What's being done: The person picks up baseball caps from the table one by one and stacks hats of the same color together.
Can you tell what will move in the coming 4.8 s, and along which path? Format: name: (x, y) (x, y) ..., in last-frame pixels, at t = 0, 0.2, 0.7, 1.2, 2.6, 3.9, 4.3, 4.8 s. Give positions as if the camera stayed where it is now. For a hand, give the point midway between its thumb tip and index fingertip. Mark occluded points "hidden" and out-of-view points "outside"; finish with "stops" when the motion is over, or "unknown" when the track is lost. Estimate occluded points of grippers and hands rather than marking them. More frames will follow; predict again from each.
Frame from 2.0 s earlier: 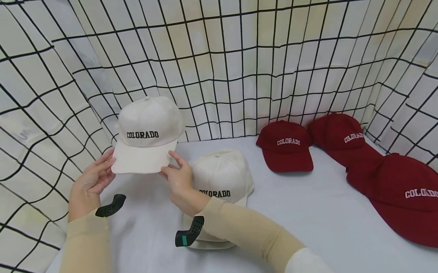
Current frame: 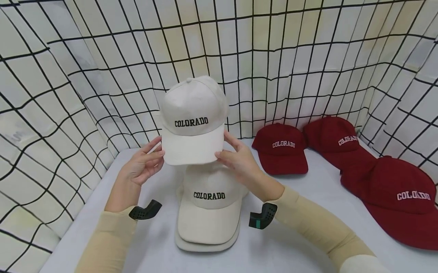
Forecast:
white Colorado baseball cap: (194, 121) (199, 121) (209, 132) (212, 140) (216, 150) (215, 155) (213, 159) (212, 168)
left hand: (156, 144) (161, 145) (168, 149) (173, 156) (177, 166) (177, 172) (175, 175) (174, 183)
right hand: (212, 142) (218, 141) (225, 149) (229, 155) (235, 165) (234, 170) (233, 175) (232, 183)

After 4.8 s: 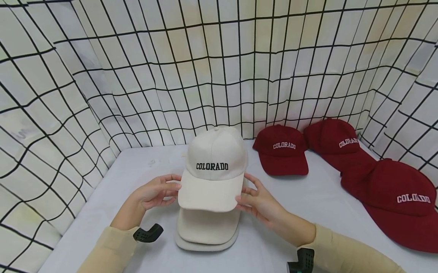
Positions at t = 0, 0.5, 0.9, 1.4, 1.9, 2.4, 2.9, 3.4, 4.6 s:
white Colorado baseball cap: (214, 168) (214, 176) (214, 175) (212, 167) (216, 164) (215, 170) (213, 179) (213, 188) (214, 188)
left hand: (175, 183) (175, 188) (178, 179) (177, 169) (180, 166) (179, 170) (177, 175) (179, 183) (181, 192)
right hand: (233, 183) (233, 188) (236, 178) (235, 172) (237, 172) (236, 178) (233, 184) (235, 189) (233, 197)

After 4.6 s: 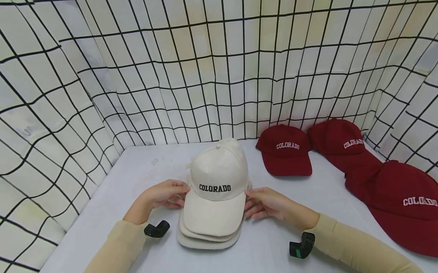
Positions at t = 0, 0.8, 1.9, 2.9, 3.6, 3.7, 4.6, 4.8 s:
left hand: (183, 191) (183, 190) (177, 197) (178, 161) (221, 125) (228, 123) (264, 140) (261, 148)
right hand: (235, 196) (235, 198) (232, 199) (250, 186) (273, 154) (276, 151) (295, 143) (296, 146)

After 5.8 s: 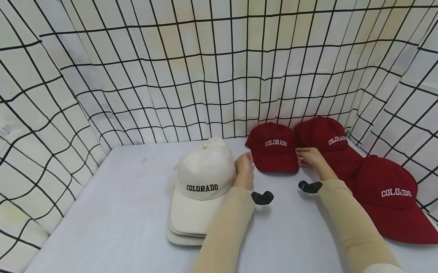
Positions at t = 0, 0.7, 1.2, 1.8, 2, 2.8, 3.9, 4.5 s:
red Colorado baseball cap: (273, 147) (275, 147) (276, 148) (276, 148) (278, 149) (285, 153) (283, 166) (284, 180)
left hand: (240, 153) (242, 155) (249, 158) (249, 161) (250, 162) (255, 166) (251, 180) (250, 192)
right hand: (288, 152) (286, 151) (285, 151) (287, 149) (289, 149) (296, 154) (300, 165) (298, 179)

